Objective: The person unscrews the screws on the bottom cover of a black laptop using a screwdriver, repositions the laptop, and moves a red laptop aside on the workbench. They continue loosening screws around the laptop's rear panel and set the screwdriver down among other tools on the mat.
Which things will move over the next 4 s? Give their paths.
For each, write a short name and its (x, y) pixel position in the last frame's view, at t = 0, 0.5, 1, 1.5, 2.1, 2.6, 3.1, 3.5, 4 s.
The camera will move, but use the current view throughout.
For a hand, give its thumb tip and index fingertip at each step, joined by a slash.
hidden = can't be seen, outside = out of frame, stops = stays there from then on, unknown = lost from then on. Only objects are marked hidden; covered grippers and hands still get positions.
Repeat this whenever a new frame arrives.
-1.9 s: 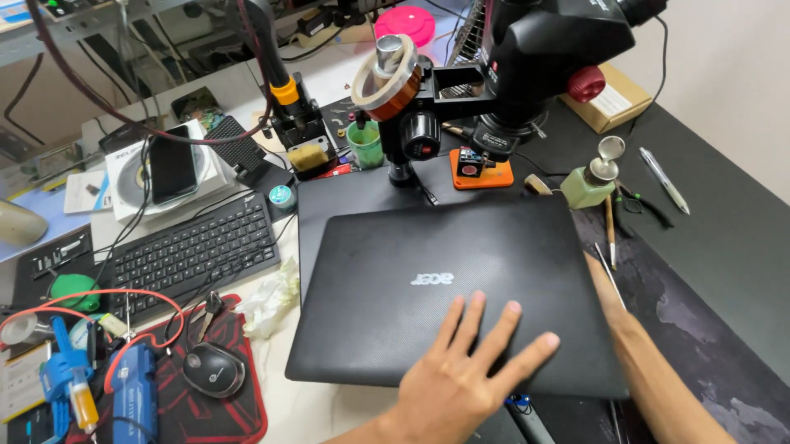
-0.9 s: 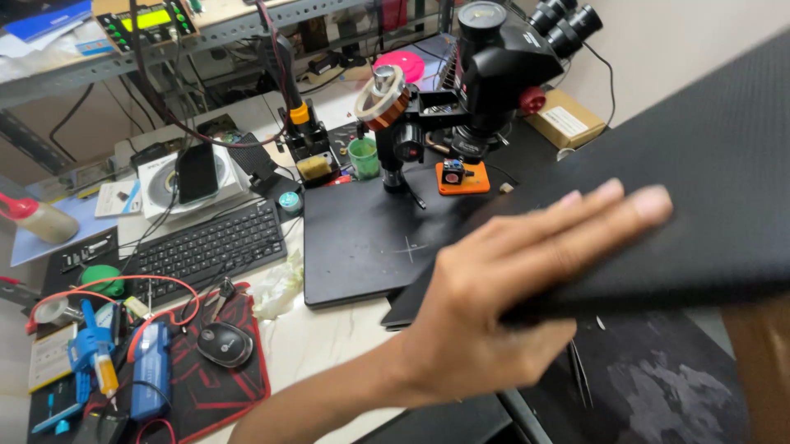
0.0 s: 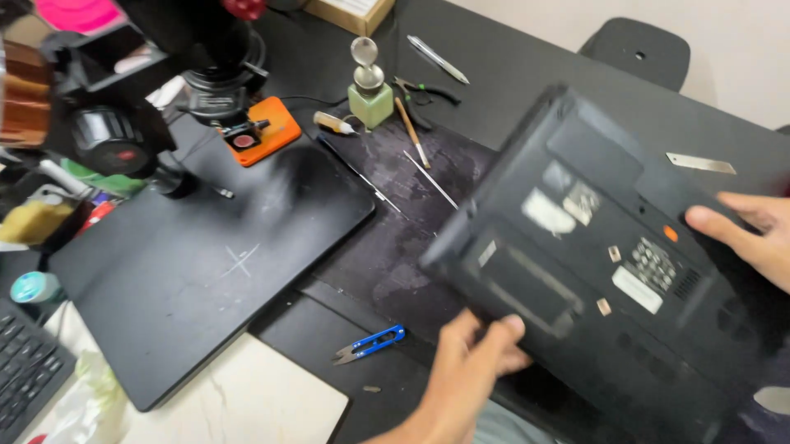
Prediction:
black Acer laptop: (617, 271) (653, 369) (587, 316) (579, 298) stops
black and blue laptop battery: (642, 166) (665, 293) (612, 235) (606, 225) (600, 227) (617, 227) (621, 221) (636, 210) (626, 168)
left hand: (510, 322)/(518, 310) (567, 427)/(575, 437) (495, 367)/(504, 379) (493, 381)/(500, 380) (576, 315)/(566, 305) (592, 255)/(609, 215) (585, 245)/(612, 212) (629, 206)/(612, 200) (628, 133)/(608, 142)
right hand: (692, 219)/(682, 223) (742, 333)/(750, 340) (642, 262)/(672, 256) (632, 247)/(657, 236) (610, 282)/(606, 261) (601, 287)/(605, 269) (610, 274)/(620, 255) (634, 251)/(670, 217) (628, 195)/(652, 159)

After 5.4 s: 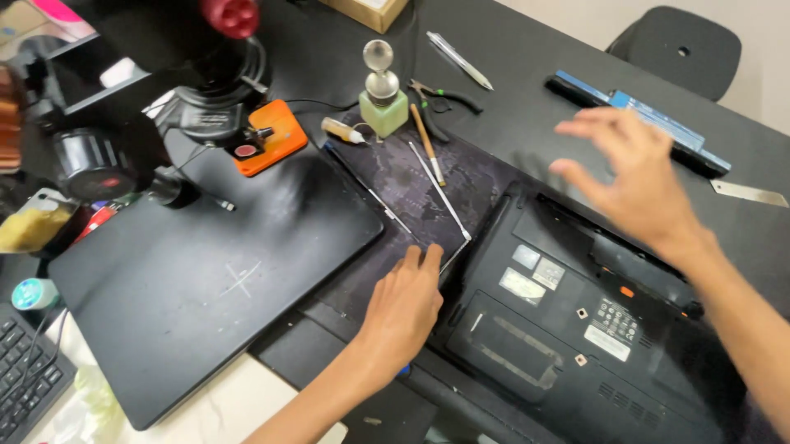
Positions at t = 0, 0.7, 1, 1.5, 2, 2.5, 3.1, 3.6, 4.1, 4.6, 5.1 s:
black screwdriver with blue cap: (365, 187) (365, 187) (365, 187) (365, 187) (365, 187) (365, 187) (365, 187) (365, 187) (375, 174) (570, 62) outside
blue thread snips: (404, 370) (404, 370) (404, 370) (404, 370) (359, 377) (359, 355) (401, 184) (406, 166) stops
metal tweezers: (453, 257) (437, 195) (417, 156) (421, 170) stops
left hand: (432, 293)/(434, 256) (407, 265)/(410, 225) (411, 279)/(400, 258) (323, 318)/(291, 297) (344, 353)/(322, 341) (347, 341)/(330, 332) (336, 331)/(324, 322) (387, 305)/(373, 293) (382, 303)/(371, 292) (369, 301)/(365, 289) (450, 300)/(452, 281)
right hand: (555, 176)/(565, 138) (458, 212)/(445, 196) (435, 186)/(433, 159) (391, 237)/(382, 201) (376, 386)/(366, 360) (378, 371)/(364, 345) (410, 208)/(408, 184) (405, 179)/(411, 162) (373, 176)/(375, 160) (556, 113)/(552, 80) outside

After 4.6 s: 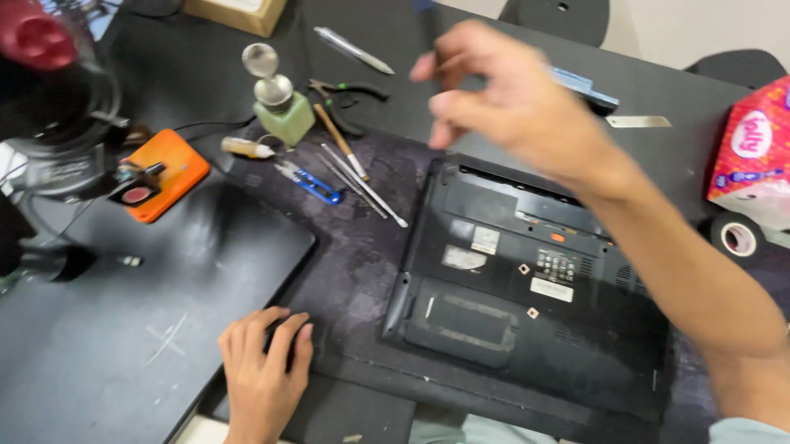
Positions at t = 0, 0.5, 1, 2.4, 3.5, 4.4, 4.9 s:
black Acer laptop: (533, 286) (533, 286) (526, 293) (504, 263) (512, 263) stops
black screwdriver with blue cap: (434, 55) (688, 167) (635, 175) (640, 319) (541, 268) (483, 290) (490, 255)
left hand: (308, 327)/(301, 316) (389, 306)/(385, 287) (504, 410)/(510, 361) (450, 220)/(432, 200) (448, 289)/(458, 267) (451, 292)/(454, 276) (455, 285)/(453, 261)
right hand: (434, 106)/(426, 75) (670, 177)/(675, 148) (591, 191)/(600, 181) (597, 309)/(606, 316) (536, 264)/(589, 240) (521, 267)/(542, 243) (508, 232)/(543, 204)

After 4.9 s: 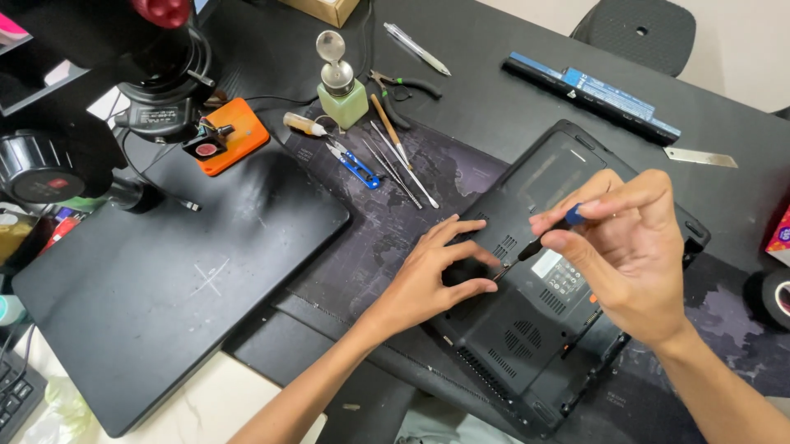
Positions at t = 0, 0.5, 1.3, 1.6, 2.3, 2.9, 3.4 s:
black screwdriver with blue cap: (538, 244) (543, 234) (540, 232) (538, 238) (523, 266) (529, 251) (582, 224)
left hand: (491, 291)/(491, 267) (504, 282)/(504, 257) (505, 271)/(503, 257) (437, 210)/(436, 202) (445, 266)/(446, 253) (475, 294)/(475, 279) (436, 248)/(431, 244)
right hand: (554, 242)/(596, 217) (568, 227)/(595, 195) (562, 224)/(589, 193) (564, 229)/(589, 198) (551, 274)/(581, 244) (550, 258)/(595, 219) (611, 223)/(670, 196)

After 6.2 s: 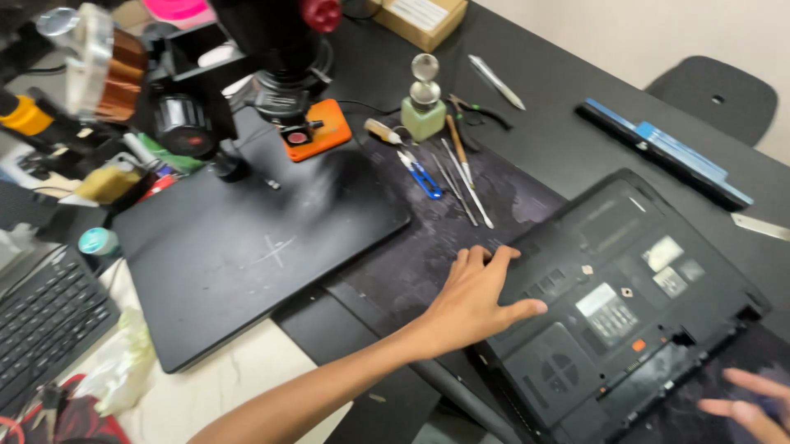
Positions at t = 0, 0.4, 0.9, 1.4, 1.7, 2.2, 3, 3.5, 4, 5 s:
black Acer laptop: (611, 308) (613, 323) (622, 293) (481, 266) (330, 293) (312, 294) (255, 279) (258, 280) (234, 289) (234, 289)
black screwdriver with blue cap: hidden (723, 435) (650, 356) (578, 278) (440, 326) (409, 340) (343, 369) (381, 330) (206, 222) (163, 249)
left hand: (541, 311)/(511, 252) (547, 289)/(524, 243) (546, 268)/(517, 264) (355, 247)/(341, 238) (262, 240)/(234, 236) (255, 246)/(232, 230) (283, 270)/(264, 220) (254, 269)/(252, 226) (239, 266)/(248, 239) (219, 284)/(252, 249)
right hand: (733, 412)/(720, 386) (701, 424)/(681, 393) (682, 298)/(668, 301) (571, 293)/(579, 298) (431, 340)/(433, 346) (393, 356)/(378, 357) (306, 352)/(290, 379) (371, 345)/(355, 340) (244, 219)/(235, 170) (203, 267)/(184, 221)

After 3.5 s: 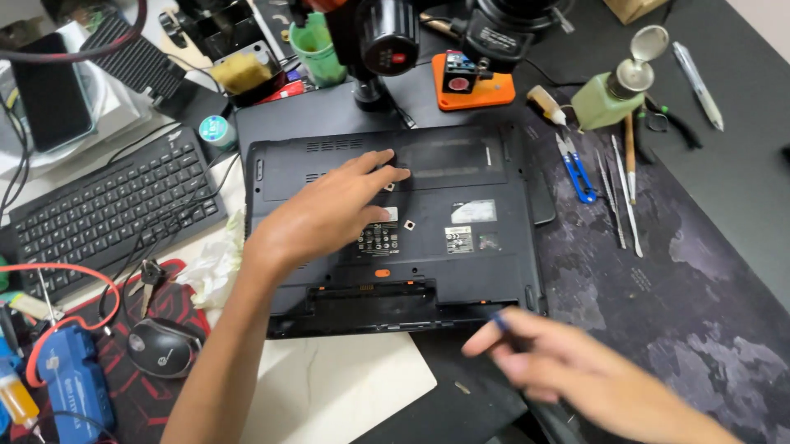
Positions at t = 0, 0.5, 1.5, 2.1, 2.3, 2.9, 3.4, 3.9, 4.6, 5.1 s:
black Acer laptop: (393, 232) (376, 237) stops
black screwdriver with blue cap: (521, 348) (434, 175) (358, 183) (619, 248) (607, 256) (587, 244) (573, 248) (576, 257) (618, 327) (618, 327)
left hand: (388, 216)/(399, 167) (387, 214)/(401, 184) (382, 237)/(414, 203) (495, 310)/(499, 248) (512, 346)/(516, 259) (501, 343)/(532, 267) (501, 343)/(530, 269) (500, 345)/(529, 269) (499, 340)/(528, 262) (499, 344)/(534, 263)
right hand: (510, 363)/(481, 342) (456, 178)/(508, 120) (369, 210)/(388, 155) (563, 213)/(556, 190) (543, 240)/(534, 219) (530, 245)/(532, 225) (520, 248)/(538, 220) (528, 250)/(541, 214) (568, 261)/(591, 206) (537, 236)/(534, 214)

